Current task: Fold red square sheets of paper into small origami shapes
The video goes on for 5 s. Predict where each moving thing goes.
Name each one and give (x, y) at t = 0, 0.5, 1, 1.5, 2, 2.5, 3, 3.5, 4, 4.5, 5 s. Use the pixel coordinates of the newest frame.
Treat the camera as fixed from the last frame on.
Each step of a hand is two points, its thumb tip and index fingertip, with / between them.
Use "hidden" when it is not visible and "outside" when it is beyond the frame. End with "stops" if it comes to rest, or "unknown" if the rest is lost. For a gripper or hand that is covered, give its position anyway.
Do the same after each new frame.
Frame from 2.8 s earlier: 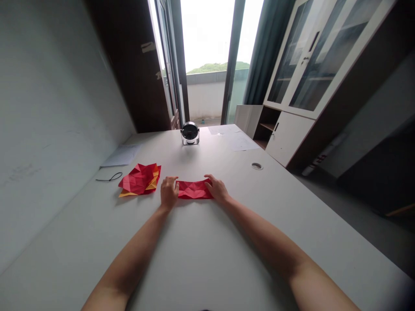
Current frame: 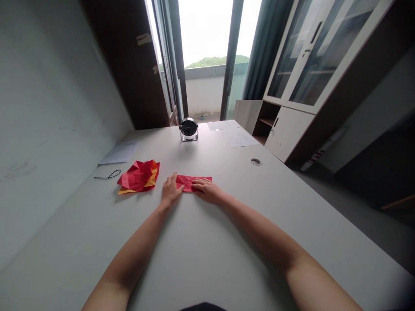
red origami paper: (193, 184) (192, 183) (197, 182) (202, 182) (204, 183) (201, 181) (196, 179) (195, 181) (194, 183) (196, 183) (193, 185)
left hand: (183, 185)/(178, 172) (182, 184)/(178, 169) (188, 190)/(193, 183) (194, 195)/(196, 184) (194, 193)/(191, 181) (192, 192)/(189, 180) (190, 189)/(189, 179) (187, 187)/(191, 185) (186, 191)/(190, 178) (189, 190)/(192, 181) (190, 191)/(194, 183)
right hand: (196, 192)/(190, 188) (196, 193)/(191, 189) (198, 187)/(195, 183) (198, 188)/(196, 180) (195, 191)/(192, 181) (196, 190)/(193, 182) (202, 184)/(199, 179) (203, 182)/(202, 176) (201, 185)/(199, 177) (200, 186)/(196, 173) (200, 183)/(198, 173)

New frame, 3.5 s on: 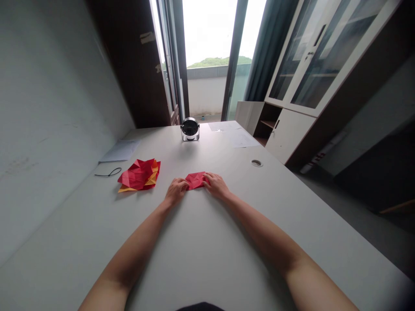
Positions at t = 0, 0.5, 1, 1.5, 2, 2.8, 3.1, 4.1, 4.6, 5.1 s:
red origami paper: (196, 181) (195, 183) (197, 183) (194, 185) (190, 188) (191, 195) (188, 189) (189, 185) (189, 187) (195, 189)
left hand: (187, 187)/(191, 185) (187, 190)/(191, 178) (189, 190)/(193, 180) (190, 191)/(195, 183) (189, 183)/(188, 173) (192, 184)/(190, 191) (185, 179)/(185, 181) (181, 177)/(181, 179) (183, 178)/(183, 180) (187, 180)/(187, 182)
right hand: (204, 182)/(202, 176) (202, 185)/(199, 177) (200, 186)/(197, 173) (201, 183)/(199, 173) (201, 184)/(197, 185) (195, 188)/(198, 194) (199, 183)/(202, 190) (206, 175)/(202, 179) (195, 187)/(194, 189) (196, 187)/(195, 188)

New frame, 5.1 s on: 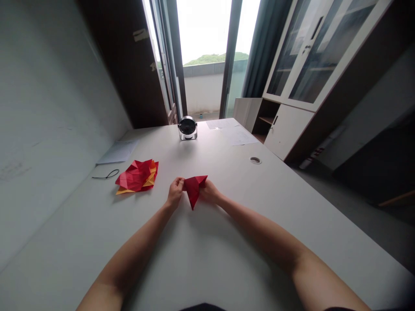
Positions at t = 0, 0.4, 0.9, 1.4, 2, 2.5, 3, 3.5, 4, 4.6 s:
red origami paper: (193, 189) (197, 187) (196, 193) (193, 193) (190, 190) (194, 198) (190, 191) (193, 181) (191, 182) (194, 187)
left hand: (185, 180)/(186, 182) (187, 180)/(189, 186) (188, 182)/(189, 186) (187, 183)/(187, 184) (184, 180)/(183, 180) (191, 185)/(191, 186) (183, 179)/(184, 180) (185, 181)/(183, 172) (184, 181)/(187, 178) (188, 184)/(189, 183)
right hand: (195, 187)/(194, 188) (197, 185)/(198, 186) (198, 187)/(195, 186) (202, 186)/(195, 185) (197, 184)/(196, 186) (195, 186)/(195, 188) (197, 182)/(198, 186) (204, 174)/(202, 175) unknown

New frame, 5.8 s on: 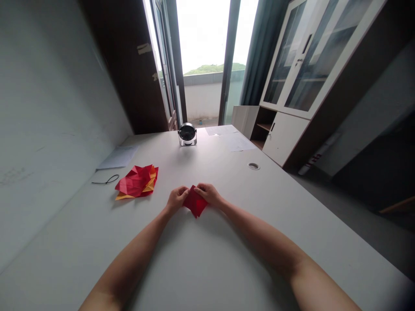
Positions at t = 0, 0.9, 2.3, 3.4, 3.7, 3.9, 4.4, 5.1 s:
red origami paper: (195, 201) (193, 200) (189, 189) (190, 196) (189, 195) (189, 193) (192, 194) (192, 190)
left hand: (190, 191)/(191, 194) (187, 188)/(188, 192) (185, 186)/(188, 185) (190, 190)/(191, 193) (187, 187)/(188, 194) (185, 186)/(186, 193) (191, 190)/(192, 191) (187, 186)/(188, 193)

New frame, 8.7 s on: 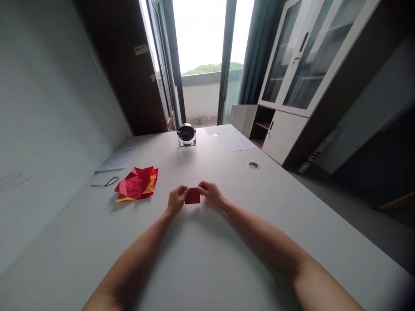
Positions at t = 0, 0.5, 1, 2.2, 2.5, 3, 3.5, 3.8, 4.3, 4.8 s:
left hand: (190, 190)/(190, 192) (191, 190)/(191, 193) (195, 195)/(195, 198) (185, 186)/(185, 188) (185, 186)/(186, 188) (187, 187)/(183, 186) (192, 191)/(191, 189) (189, 189)/(189, 189) (190, 190)/(191, 185) (191, 190)/(192, 189)

